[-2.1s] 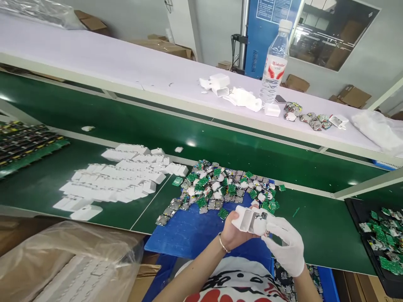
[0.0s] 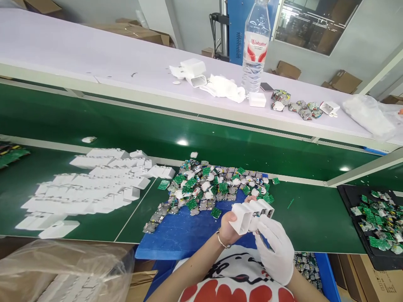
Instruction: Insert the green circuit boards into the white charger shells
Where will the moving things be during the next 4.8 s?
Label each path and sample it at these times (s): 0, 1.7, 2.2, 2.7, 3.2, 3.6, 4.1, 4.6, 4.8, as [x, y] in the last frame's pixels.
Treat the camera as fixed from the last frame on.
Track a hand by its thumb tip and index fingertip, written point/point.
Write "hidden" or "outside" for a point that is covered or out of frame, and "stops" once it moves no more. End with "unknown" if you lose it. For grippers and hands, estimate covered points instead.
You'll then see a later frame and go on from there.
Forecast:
bunch of white charger shells: [251, 214] [240, 214] [239, 212] [233, 203] [238, 206] [241, 212] [238, 218] stops
small circuit board with white pad: [254, 222] [235, 213] [240, 212] [231, 203] [238, 207] [240, 213] hidden hidden hidden
small circuit board with grey pad: hidden [266, 221] [267, 223] [269, 224] [270, 225] [276, 222] [242, 225] [241, 229] [243, 229]
left hand: [238, 218]/[255, 196] [238, 205]/[252, 208] [228, 207]/[242, 205] [219, 199]/[232, 196] [225, 201]/[237, 199] [228, 206]/[240, 204] [231, 217]/[247, 205] [231, 224]/[249, 206] [233, 224]/[250, 206]
right hand: [261, 234]/[257, 223] [274, 217]/[273, 213] [244, 230]/[234, 221] unknown

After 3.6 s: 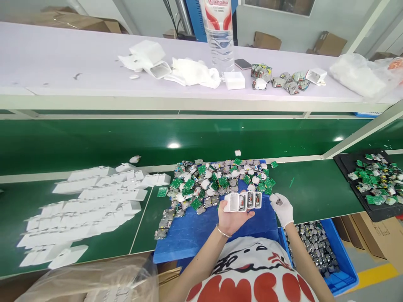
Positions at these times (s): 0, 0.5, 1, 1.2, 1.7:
bunch of white charger shells: [243, 201] [241, 208] [241, 210] [243, 210] [250, 212]
small circuit board with grey pad: [279, 201] [245, 213] [245, 218] [246, 217] [249, 213]
left hand: [229, 199]/[240, 194] [233, 208]/[248, 194] [235, 215]/[249, 194] [236, 214]/[250, 193] [242, 210]/[255, 201]
right hand: [271, 197]/[272, 194] [249, 216]/[242, 204] [248, 221]/[243, 215] [248, 220]/[241, 212] [250, 217]/[247, 199]

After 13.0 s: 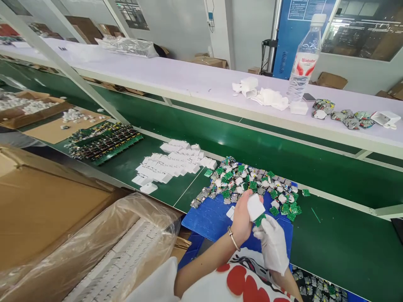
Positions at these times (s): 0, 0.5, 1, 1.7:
small green circuit board: hidden [259, 201] [260, 203] [263, 211]
left hand: [252, 188]/[253, 194] [252, 188]/[257, 194] [257, 192]/[258, 196] [261, 202]/[259, 209]

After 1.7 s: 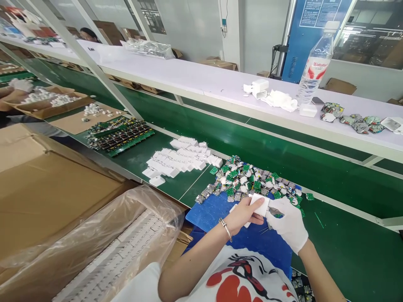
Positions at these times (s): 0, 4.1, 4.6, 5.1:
bunch of white charger shells: [259, 206] [187, 202] [177, 207] [182, 202]
small green circuit board: [268, 209] hidden hidden [187, 208]
left hand: [267, 200]/[264, 206] [188, 194]/[187, 189] [155, 217]/[174, 193] [160, 209]/[187, 188]

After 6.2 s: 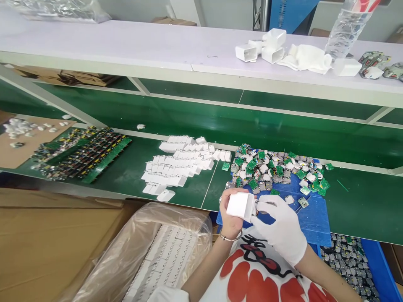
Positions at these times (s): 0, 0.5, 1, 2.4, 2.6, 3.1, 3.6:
bunch of white charger shells: [241, 206] [235, 205] [234, 207] [217, 200] [215, 207] [210, 214] [193, 232]
left hand: [242, 214]/[236, 195] [224, 213]/[226, 191] [229, 216]/[227, 192] [207, 198]/[216, 202] [206, 203]/[217, 201] [198, 213]/[207, 209] [183, 225]/[196, 224]
right hand: [257, 209]/[254, 209] [268, 219]/[268, 215] [262, 217]/[261, 212] [229, 196]/[229, 200] [234, 188]/[231, 191] [209, 221]/[211, 209] [198, 236]/[191, 221]

